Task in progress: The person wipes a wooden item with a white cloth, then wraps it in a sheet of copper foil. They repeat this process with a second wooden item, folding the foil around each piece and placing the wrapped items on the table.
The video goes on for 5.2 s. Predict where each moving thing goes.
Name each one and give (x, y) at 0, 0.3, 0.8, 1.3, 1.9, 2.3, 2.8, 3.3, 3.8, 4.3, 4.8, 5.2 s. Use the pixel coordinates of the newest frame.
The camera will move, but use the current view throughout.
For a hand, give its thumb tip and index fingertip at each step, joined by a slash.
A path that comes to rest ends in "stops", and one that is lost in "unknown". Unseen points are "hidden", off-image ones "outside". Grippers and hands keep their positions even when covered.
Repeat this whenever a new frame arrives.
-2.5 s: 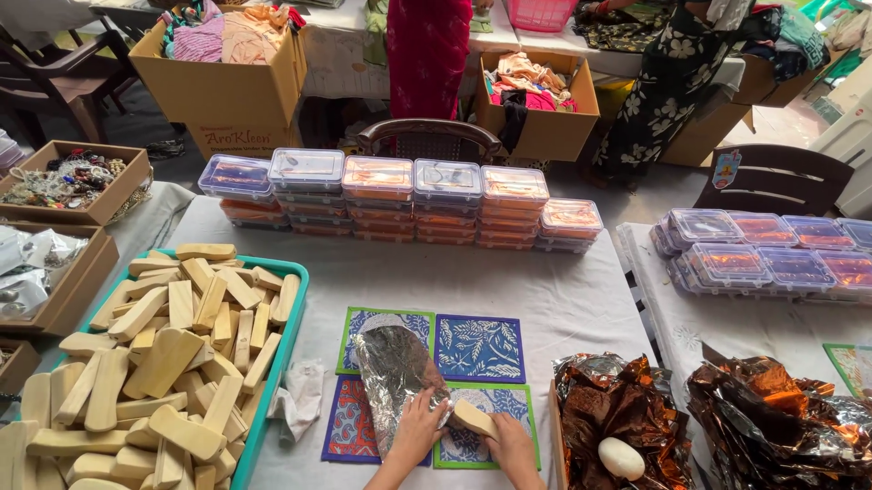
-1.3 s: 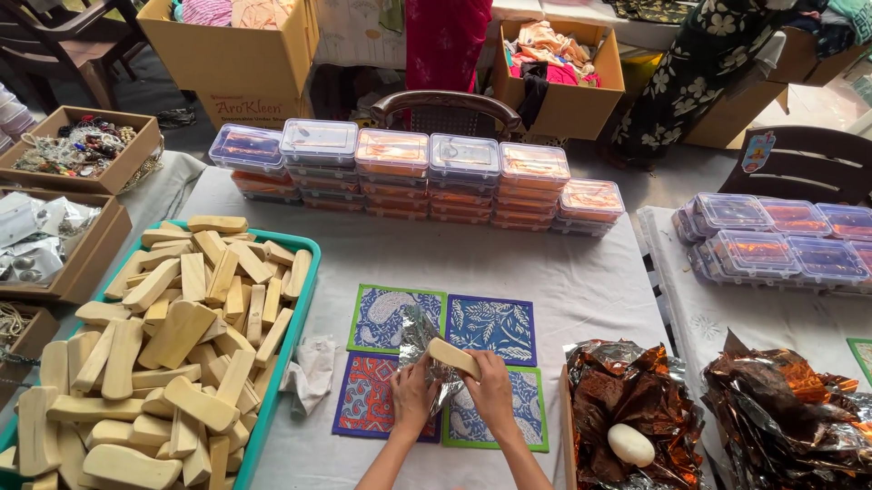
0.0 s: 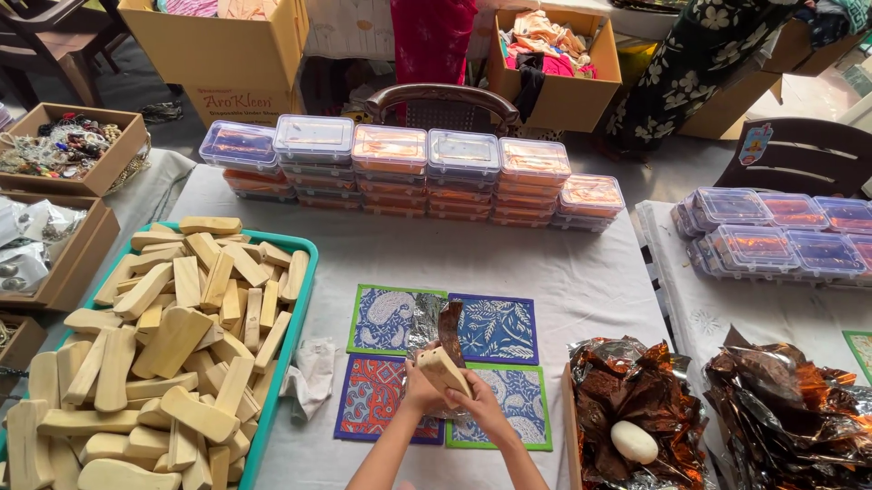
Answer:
copper foil sheet: (433, 333) (437, 341) (433, 347) (436, 351) (438, 349) (449, 343) (447, 342) (449, 342) (451, 362) (449, 337) (448, 356) (445, 344)
stacked pair of wooden blocks: (444, 373) (442, 375) (454, 374) (458, 379) (455, 389) (454, 384) (448, 383) (447, 383) (452, 382) (454, 383) hidden hidden
left hand: (455, 391)/(448, 361) (456, 378)/(447, 350) (435, 369)/(438, 339) (443, 398)/(437, 362) (438, 401)/(438, 374) (437, 400)/(432, 373) (430, 399)/(435, 369) (439, 418)/(436, 401) (438, 404)/(435, 396) (434, 396)/(440, 376) (436, 381)/(436, 370) (437, 373)/(438, 367)
right hand: (448, 393)/(447, 375) (448, 390)/(438, 379) (455, 389)/(457, 375) (461, 393)/(465, 376) (461, 397)/(462, 368) (465, 405)/(464, 366) (464, 405)/(463, 373) (463, 403)/(463, 372) (455, 410)/(461, 365) (462, 401)/(460, 367) (466, 381)/(466, 369) (468, 371)/(466, 370)

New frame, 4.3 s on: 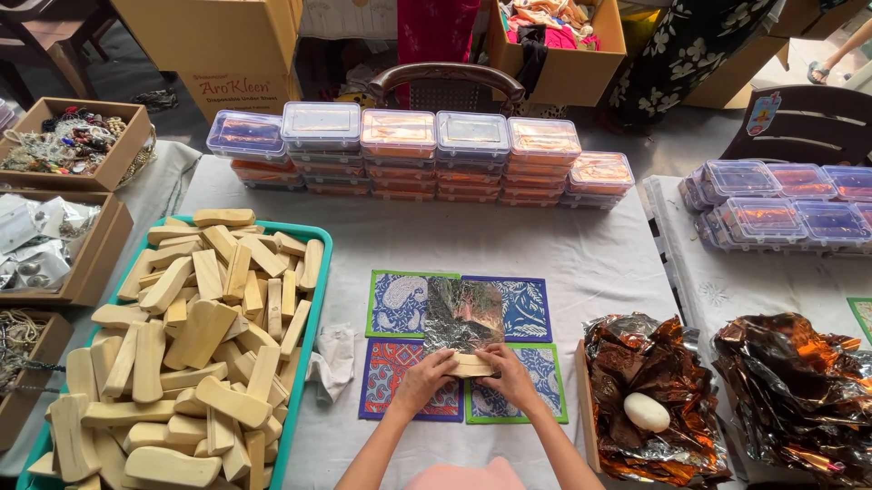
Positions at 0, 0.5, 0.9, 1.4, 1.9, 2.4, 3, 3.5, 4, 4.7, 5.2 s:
copper foil sheet: (463, 321) (463, 339) (459, 328) (462, 328) (460, 328) (459, 328) (459, 335) (461, 343) stops
left hand: (452, 379)/(456, 359) (453, 364)/(452, 354) (453, 356)/(453, 351) (461, 373)/(465, 353) (456, 373)/(461, 345) (455, 365)/(458, 339) (454, 326)/(440, 287) (450, 334)/(455, 317) (450, 332)/(460, 312) (449, 359)/(455, 343) (443, 349)/(454, 341)
right hand: (479, 382)/(475, 349) (482, 363)/(481, 351) (482, 353)/(480, 352) (483, 353)/(482, 352) (477, 372)/(474, 342) (478, 366)/(473, 336) (478, 369)/(474, 338) (478, 367)/(475, 336) (473, 353)/(480, 295) (489, 351)/(477, 336) (483, 356)/(476, 339)

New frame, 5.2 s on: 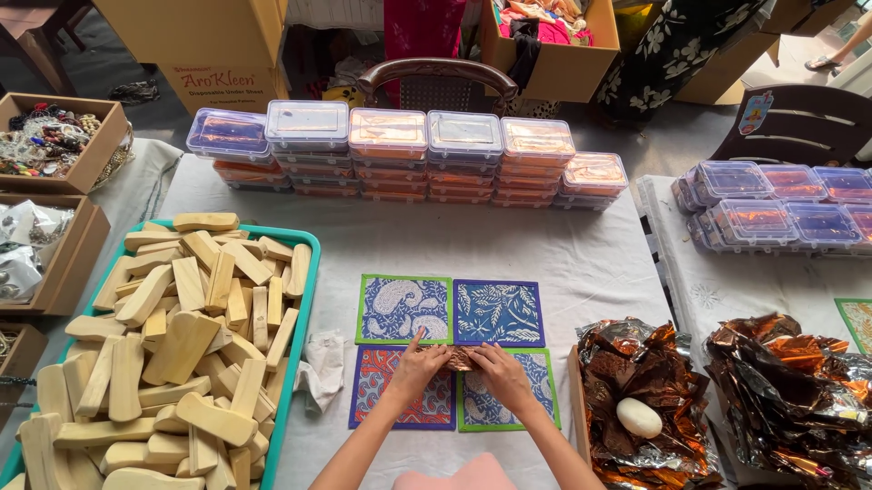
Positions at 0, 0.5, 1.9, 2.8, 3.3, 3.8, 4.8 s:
copper foil sheet: (459, 358) (445, 358) (465, 347) (456, 340) (385, 282) (379, 288) (385, 294)
white cloth: (320, 369) (320, 369) (320, 369) (320, 369) (320, 369) (320, 369) (447, 390)
left hand: (436, 360)/(448, 352) (412, 352)/(422, 338) (431, 356)/(446, 344) (443, 343)/(441, 335) (372, 291)/(368, 295) (356, 297)/(353, 298) (437, 360)/(439, 352)
right hand: (478, 368)/(471, 350) (475, 354)/(470, 345) (490, 350)/(490, 329) (477, 339)/(476, 328) (465, 359)/(469, 344) (463, 360)/(467, 345) (456, 373)/(455, 360)

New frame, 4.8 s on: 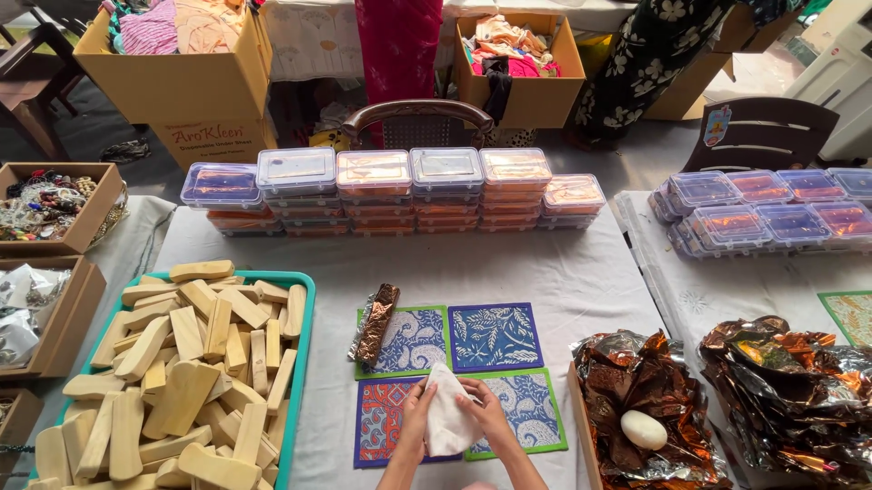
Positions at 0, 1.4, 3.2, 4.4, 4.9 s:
white cloth: (447, 412) (513, 428) hidden (529, 428) (524, 427)
pale wooden block: (281, 377) hidden (388, 393) (509, 438) (503, 436)
left hand: (436, 385)/(438, 376) (276, 380)/(268, 362) (400, 401)/(378, 381) (307, 329)/(295, 306) (305, 338)/(276, 320)
right hand: (456, 396)/(455, 384) (507, 403)/(471, 395) unknown

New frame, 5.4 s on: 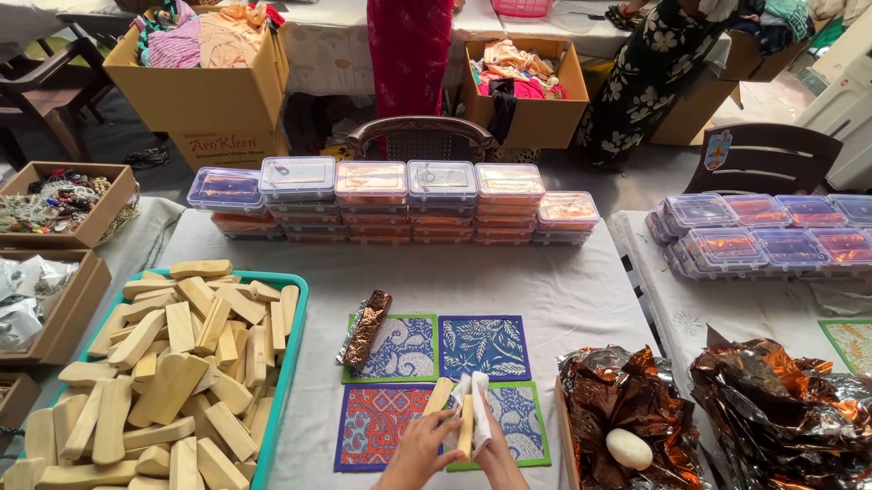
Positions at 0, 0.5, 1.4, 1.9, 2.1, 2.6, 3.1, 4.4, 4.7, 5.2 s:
white cloth: (477, 408) (454, 423) (464, 423) (486, 401) (500, 402) (459, 417) (484, 392) (463, 411) (456, 414) (479, 403)
pale wooden block: (466, 425) (432, 399) (445, 402) (464, 422) (491, 427) (430, 402) (461, 413) (446, 406) (430, 400) (477, 420)
left hand: (461, 452)/(454, 418) (444, 430)/(419, 383) (466, 431)/(422, 386) (474, 436)/(456, 408) (496, 457)/(482, 417) (454, 429)/(423, 386) (460, 425)/(451, 412) (474, 444)/(428, 389) (455, 423)/(408, 381) (478, 448)/(461, 408)
right hand: (483, 392)/(466, 389) (452, 403)/(442, 404) (465, 407)/(452, 403) (494, 390)/(478, 391) (505, 391)/(489, 394) (457, 402)/(446, 402) (492, 377)/(481, 374) (468, 395)/(452, 395) (455, 401)/(444, 402) (491, 389)/(476, 387)

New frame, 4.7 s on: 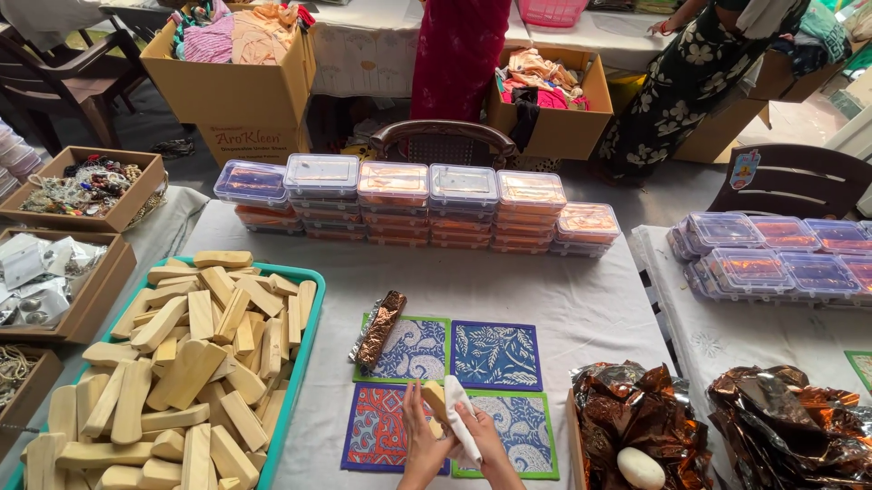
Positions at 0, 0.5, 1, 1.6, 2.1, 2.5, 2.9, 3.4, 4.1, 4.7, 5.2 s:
white cloth: (461, 416) (484, 407) (460, 419) (465, 412) (472, 402) (480, 411) (468, 413) (494, 410) (495, 411) (481, 407) (464, 413)
pale wooden block: (446, 404) (446, 404) hidden hidden (448, 412) (440, 407) (401, 402) (485, 425) (479, 431) (470, 428) (438, 405)
pale wooden block: (436, 400) (481, 424) (431, 409) (443, 414) (471, 382) (485, 385) (453, 392) stops
left hand: (460, 425)/(416, 380) (482, 451)/(466, 411) (450, 420)/(413, 378) (474, 438)/(440, 396) (443, 445)/(441, 410) (443, 434)/(445, 414) (402, 416)/(390, 399) (485, 453)/(478, 425) (466, 426)/(468, 409) (483, 457)/(465, 411) (451, 421)/(433, 374)
right hand: (461, 403)/(449, 404) (498, 395)/(482, 391) (463, 403)/(453, 406) (477, 403)/(461, 402) (471, 399)/(488, 375) (486, 400)/(496, 386) (474, 401)/(470, 387) (499, 398)/(481, 395) (497, 401)/(487, 402) (486, 394)/(469, 395) (466, 401)/(457, 404)

